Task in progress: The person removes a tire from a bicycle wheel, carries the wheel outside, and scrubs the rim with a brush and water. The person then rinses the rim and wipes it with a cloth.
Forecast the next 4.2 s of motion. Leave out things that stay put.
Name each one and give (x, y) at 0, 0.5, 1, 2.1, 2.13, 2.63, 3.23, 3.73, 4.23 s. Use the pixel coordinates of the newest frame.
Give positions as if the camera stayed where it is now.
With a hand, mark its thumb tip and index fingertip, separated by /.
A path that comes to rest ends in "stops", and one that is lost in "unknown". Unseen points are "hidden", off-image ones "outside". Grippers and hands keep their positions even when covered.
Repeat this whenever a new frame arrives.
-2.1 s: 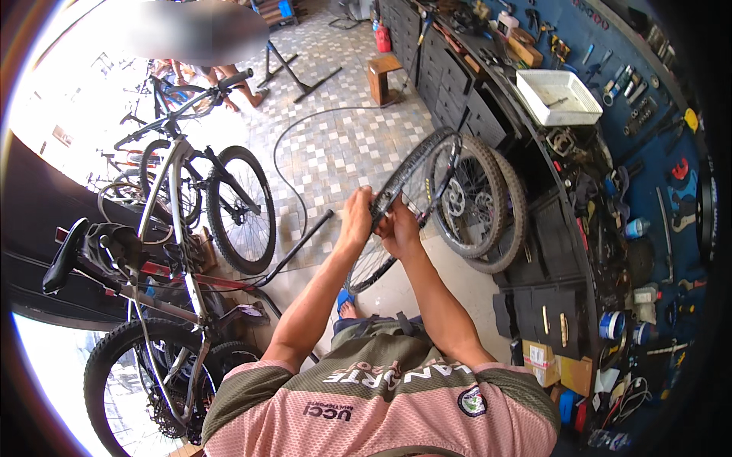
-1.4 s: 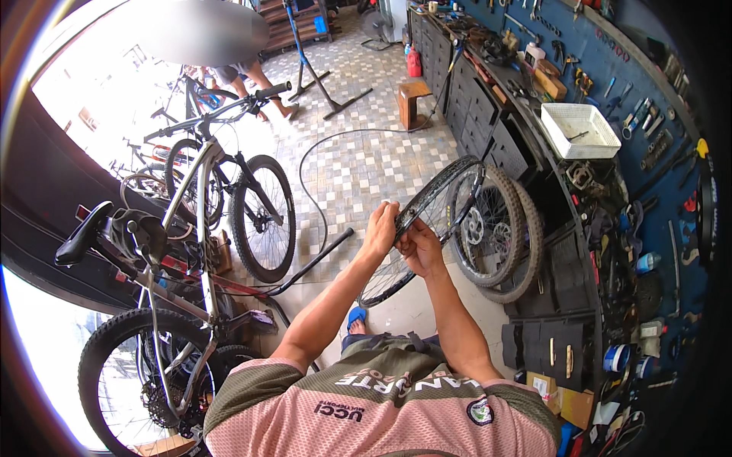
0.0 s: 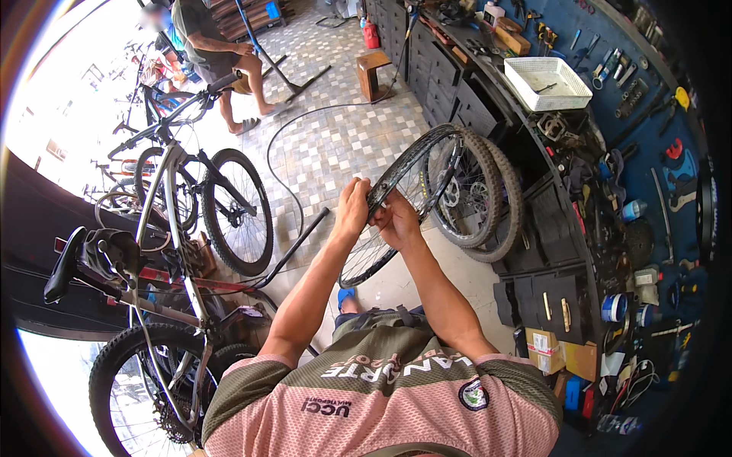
black bicycle wheel with purple hub: (400, 208) (397, 207) (398, 207) (399, 216) (397, 215) (384, 209) (387, 207) stops

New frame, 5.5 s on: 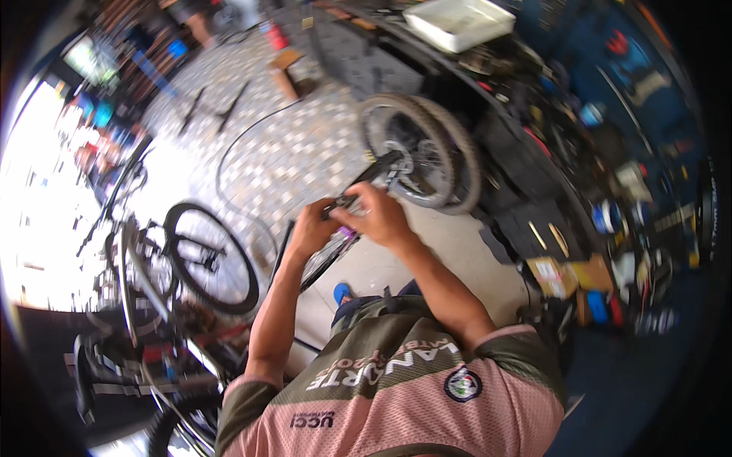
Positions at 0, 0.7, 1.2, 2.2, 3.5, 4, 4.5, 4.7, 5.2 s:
black bicycle wheel with purple hub: (345, 228) (374, 228) (329, 223) (239, 183) (130, 117) (124, 123) (101, 141) (96, 148) (86, 172)
left hand: (342, 217)/(338, 208) (362, 212)/(350, 218) (309, 219)/(304, 234) (230, 183)/(231, 194) (126, 117)/(124, 118) (120, 146)/(117, 151) (113, 162)/(114, 167) (104, 162)/(105, 167) (117, 156)/(118, 155)
right hand: (337, 210)/(353, 196) (569, 172)/(571, 171) (586, 142)/(588, 143) (280, 84)/(280, 82) (133, 106)/(132, 104) (122, 119)/(124, 116) (99, 137)/(100, 135) (94, 145)/(95, 143) (84, 171)/(85, 171)

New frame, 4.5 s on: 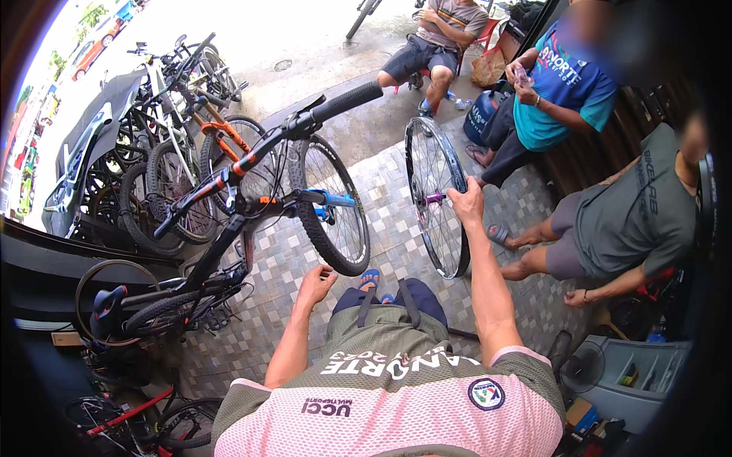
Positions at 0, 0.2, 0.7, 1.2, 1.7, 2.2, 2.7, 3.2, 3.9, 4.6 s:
black bicycle wheel with purple hub: (436, 198) (435, 144) (397, 71) (356, 18) (337, 7) outside outside outside outside outside
left hand: (335, 275)/(330, 270) (361, 215)/(353, 211) (380, 245)/(381, 251) (315, 119)/(315, 125) (309, 85)/(309, 90) (275, 41)/(274, 43) outside outside outside outside
right hand: (451, 188)/(460, 183) (447, 136)/(455, 132) (400, 66)/(405, 63) (366, 10)/(370, 10) (343, 3)/(347, 3) outside outside outside outside outside

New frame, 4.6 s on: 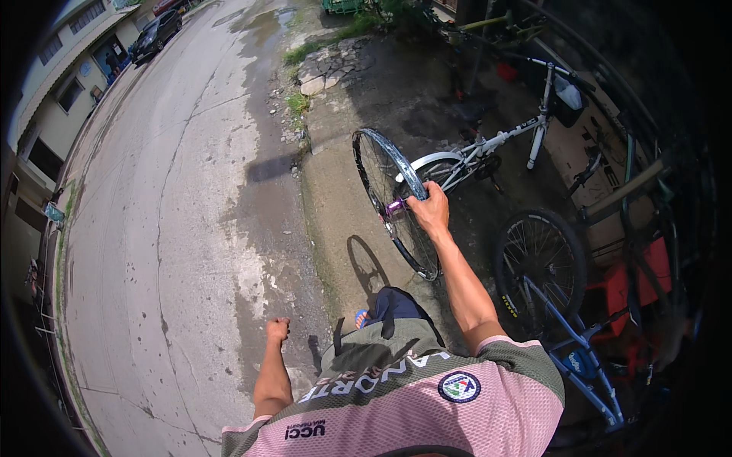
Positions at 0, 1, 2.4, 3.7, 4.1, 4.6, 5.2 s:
black bicycle wheel with purple hub: (397, 206) (369, 54) (435, 13) (497, 27) (503, 29) (505, 32) (509, 30)
black and red metal door: hidden hidden (515, 43) (515, 43) (508, 21) (500, 16) outside
left hand: (288, 318)/(287, 321) (299, 158)/(298, 163) (376, 25)/(374, 27) (501, 12)/(499, 13) (506, 15)/(505, 16) (498, 16)/(497, 15) (463, 14)/(466, 11)
right hand: (412, 197)/(421, 191) (377, 49)/(383, 50) (440, 13)/(444, 13) (498, 26)/(502, 28) (502, 27)/(506, 29) (507, 31)/(510, 33) (510, 31)/(513, 33)

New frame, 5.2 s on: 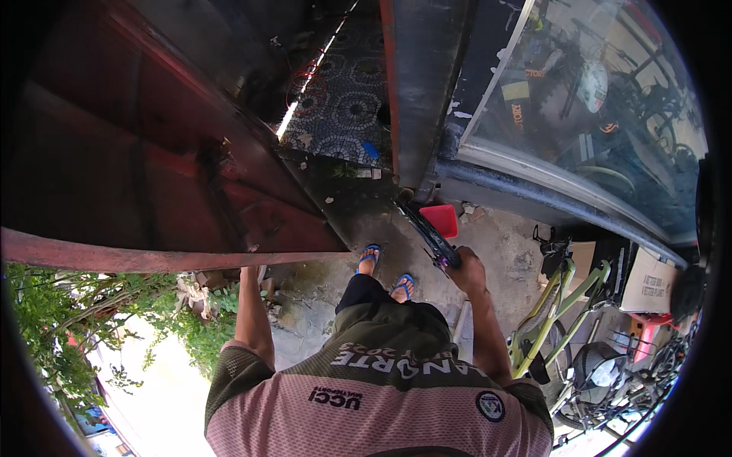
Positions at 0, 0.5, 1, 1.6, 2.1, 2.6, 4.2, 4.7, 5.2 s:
black bicycle wheel with purple hub: (430, 240) (387, 224) (342, 186) (311, 108) (283, 64) (276, 61) (262, 106) (259, 109) (253, 108)
black and red metal door: (183, 171) (150, 225) (151, 236) (159, 175) stops
dry brown leaf: hidden (299, 140) (299, 140) (299, 140) hidden hidden (294, 165) hidden hidden
left hand: (265, 247)/(259, 229) (249, 292)/(238, 300) (232, 310)/(232, 315) (285, 277)/(288, 283) (274, 192)/(276, 196) (269, 127)/(272, 132) (302, 168)/(302, 172) (338, 207)/(338, 213) (339, 198)/(339, 201)
right hand: (448, 265)/(455, 256) (404, 232)/(411, 219) (357, 179)/(360, 164) (321, 106)/(327, 98) (291, 61)/(293, 55) (282, 55)/(277, 54) (240, 81)/(235, 84) (231, 84)/(227, 87) (224, 83)/(219, 85)

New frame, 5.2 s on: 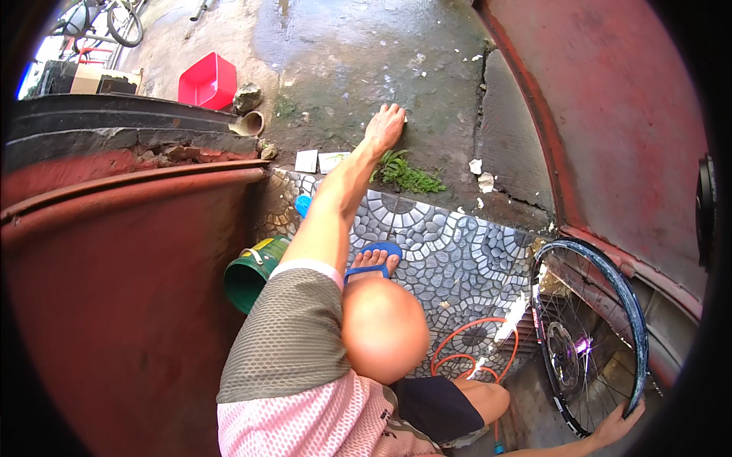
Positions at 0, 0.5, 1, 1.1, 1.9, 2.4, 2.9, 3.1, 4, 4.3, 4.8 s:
black bicycle wheel with purple hub: (586, 340) (590, 333) (583, 337) (581, 340) (597, 320) (592, 322) (606, 356) (604, 376) (591, 361) (593, 369) (588, 386)
blue scrub brush: (303, 206) (303, 206) (303, 206) (303, 206) (303, 206) (303, 206) (335, 180) (633, 244) (660, 359) (656, 367) (648, 384)
small green bucket: (254, 278) (254, 278) (254, 278) (254, 278) (267, 269) (268, 272) (304, 357) (344, 425) hidden hidden hidden
small white scrap: (476, 167) (476, 167) (476, 167) (488, 180) hidden hidden hidden hidden hidden hidden hidden
left hand: (397, 122)/(399, 116) (268, 209)/(262, 203) (468, 182)/(457, 167) (486, 175)/(477, 161) (244, 267)/(263, 240) (279, 275)/(265, 267) (338, 170)/(344, 162) (595, 251)/(617, 262) (657, 365)/(667, 349) (654, 371)/(664, 357) (641, 387)/(653, 374)
right hand: (631, 403)/(642, 397) (646, 381)/(654, 374) (632, 391)/(640, 387) (627, 399)/(635, 396) (655, 354)/(666, 346) (654, 349)/(665, 341) (639, 378)/(655, 376) (636, 384)/(642, 390) (447, 373)/(450, 374) (457, 369)/(457, 375) (463, 385)/(463, 384)

